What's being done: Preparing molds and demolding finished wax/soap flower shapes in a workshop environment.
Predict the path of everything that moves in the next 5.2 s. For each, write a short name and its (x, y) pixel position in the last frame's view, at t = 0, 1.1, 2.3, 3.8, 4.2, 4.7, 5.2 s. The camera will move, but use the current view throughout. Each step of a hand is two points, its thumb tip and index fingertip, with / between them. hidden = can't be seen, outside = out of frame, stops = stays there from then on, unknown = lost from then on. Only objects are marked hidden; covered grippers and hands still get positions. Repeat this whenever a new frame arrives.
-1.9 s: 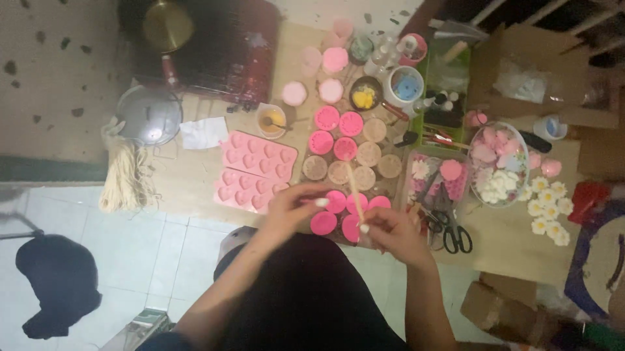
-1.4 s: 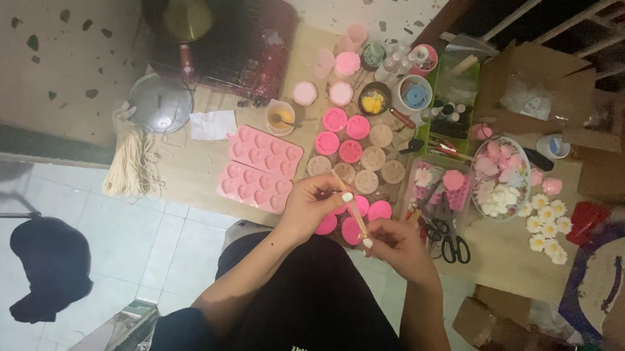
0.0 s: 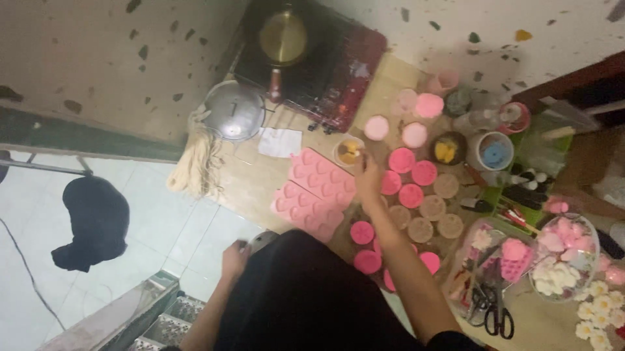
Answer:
thin wooden stirring stick: (355, 153) (342, 147) (344, 150) (348, 147) (344, 149) (344, 149) (344, 144)
left hand: (250, 245)/(245, 242) (282, 172)/(283, 170) (344, 162)/(340, 135) (342, 161)/(339, 135) (342, 162)/(339, 135) (339, 162)/(332, 136) (308, 181)/(307, 161)
right hand: (357, 157)/(361, 148) (346, 144)/(348, 140) (346, 152)/(349, 143) (343, 154)/(348, 144) (347, 151)/(349, 143) (343, 151)/(347, 142) (347, 143)/(349, 144)

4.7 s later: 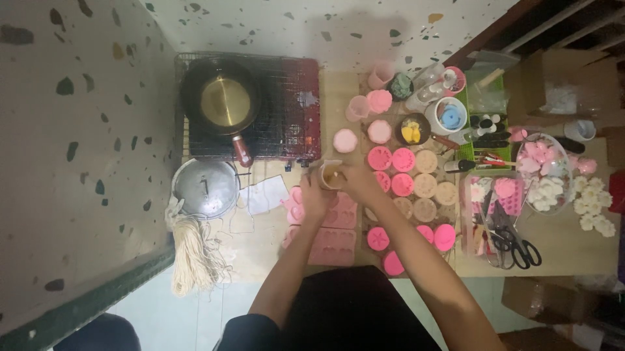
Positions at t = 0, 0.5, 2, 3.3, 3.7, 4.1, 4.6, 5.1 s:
thin wooden stirring stick: (335, 175) (333, 171) (350, 177) stops
round pale pink silicone mold: (345, 140) (345, 140) (428, 246) (438, 270) (456, 291) (480, 300) outside outside
clear plastic cup of yellow wax: (333, 175) (347, 187) stops
left hand: (335, 188)/(318, 168) (319, 221)/(309, 203) (436, 265)/(435, 234) (452, 287)/(448, 264) (463, 301)/(466, 279) (477, 298)/(472, 273) outside/(508, 344) outside
right hand: (338, 179)/(336, 168) (338, 170)/(338, 169) (448, 256)/(464, 263) (467, 295)/(457, 289) (489, 307)/(485, 319) (538, 347)/outside outside outside

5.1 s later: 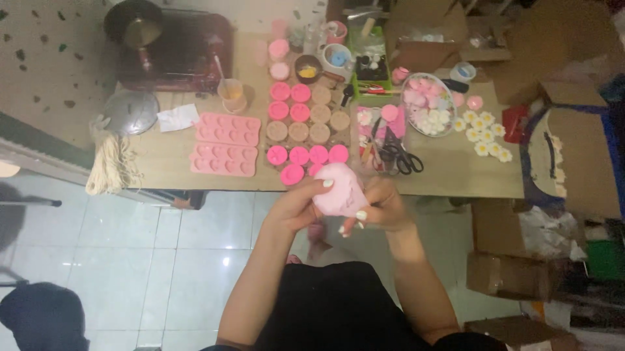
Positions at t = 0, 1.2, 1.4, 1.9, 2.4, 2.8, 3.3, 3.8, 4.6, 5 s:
round pale pink silicone mold: (339, 190) (465, 117) (469, 110) (446, 88) (455, 98) (452, 90) (460, 101) (453, 98) (455, 92) (454, 100)
left hand: (328, 184)/(342, 174) (483, 108)/(474, 108) (471, 113)/(475, 102) (452, 92)/(444, 80) (460, 106)/(464, 95) (456, 92)/(454, 84) (458, 106)/(465, 98) (459, 96)/(459, 88) (456, 95)/(457, 90) (458, 104)/(462, 95)
right hand: (358, 215)/(352, 222) (477, 123)/(478, 135) (490, 113)/(489, 132) (477, 95)/(478, 101) (477, 105)/(480, 117) (477, 95)/(475, 108) (484, 104)/(490, 120) (466, 104)/(471, 106) (482, 93)/(482, 113) (471, 105)/(479, 120)

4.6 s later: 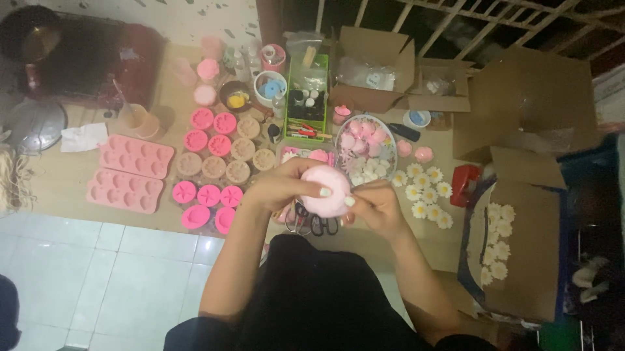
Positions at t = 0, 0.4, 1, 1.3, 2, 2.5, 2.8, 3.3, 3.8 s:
round pale pink silicone mold: (325, 191) (324, 200) (323, 192) (328, 190) (328, 186) (325, 212) (323, 207) (313, 213) (319, 207)
left hand: (323, 197)/(337, 184) (319, 211)/(336, 193) (323, 201)/(339, 183) (324, 189)/(336, 179) (331, 193)/(337, 176) (323, 224)/(332, 212) (320, 218)/(333, 205) (310, 225)/(324, 210) (307, 219)/(332, 201)
right hand: (350, 201)/(354, 219) (342, 209)/(353, 224) (341, 214)/(351, 221) (342, 211)/(342, 209) (342, 208)/(351, 206) (350, 226)/(357, 233) (349, 222)/(359, 228) (337, 221)/(346, 233) (348, 216)/(361, 229)

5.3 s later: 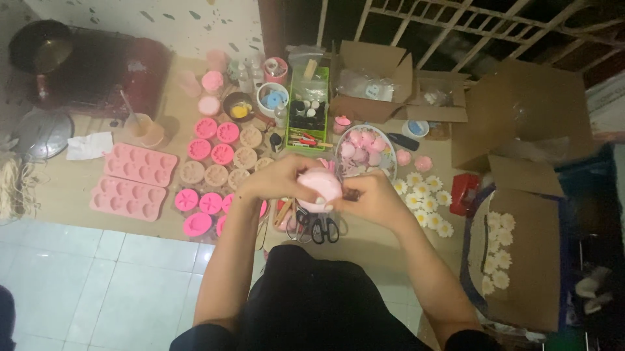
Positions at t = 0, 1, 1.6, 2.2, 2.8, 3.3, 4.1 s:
round pale pink silicone mold: (319, 189) (314, 200) (323, 225) (326, 186) (328, 224) (322, 189) (327, 226)
left hand: (315, 200)/(327, 180) (309, 215)/(328, 196) (304, 239)/(332, 219) (326, 198)/(333, 176) (310, 241)/(338, 213) (323, 196)/(333, 177) (310, 244)/(337, 214)
right hand: (334, 200)/(343, 200) (328, 216)/(348, 216) (342, 239)/(361, 243) (332, 205)/(355, 199) (349, 242)/(366, 238) (334, 209)/(352, 206) (358, 241)/(376, 247)

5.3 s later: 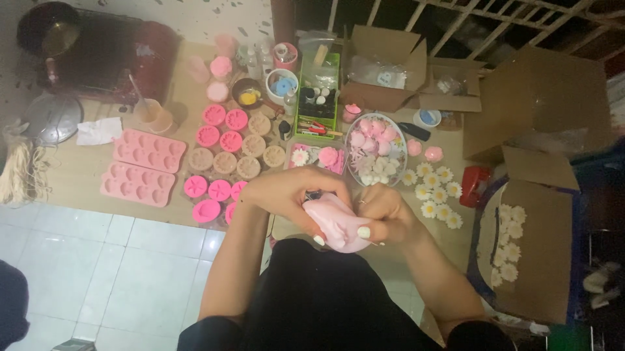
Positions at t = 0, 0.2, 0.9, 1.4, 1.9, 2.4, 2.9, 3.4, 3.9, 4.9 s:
round pale pink silicone mold: (337, 222) (335, 206) (338, 210) (343, 215) (336, 185) (343, 229) (339, 198) (344, 193) (340, 216) (329, 210)
left hand: (319, 244)/(343, 214) (323, 223)/(345, 193) (327, 227)/(349, 200) (325, 232)/(351, 205) (338, 213)/(351, 184) (326, 251)/(355, 227) (316, 194)/(335, 180) (329, 174)/(338, 177) (331, 191)/(335, 201) (318, 170)/(334, 189)
right hand: (361, 235)/(384, 239) (367, 219)/(376, 231) (355, 223)/(374, 215) (366, 224)/(389, 227) (347, 204)/(367, 197) (365, 244)/(391, 237) (367, 209)/(367, 214) (376, 194)/(373, 189) (371, 211)/(359, 213) (337, 224)/(350, 216)

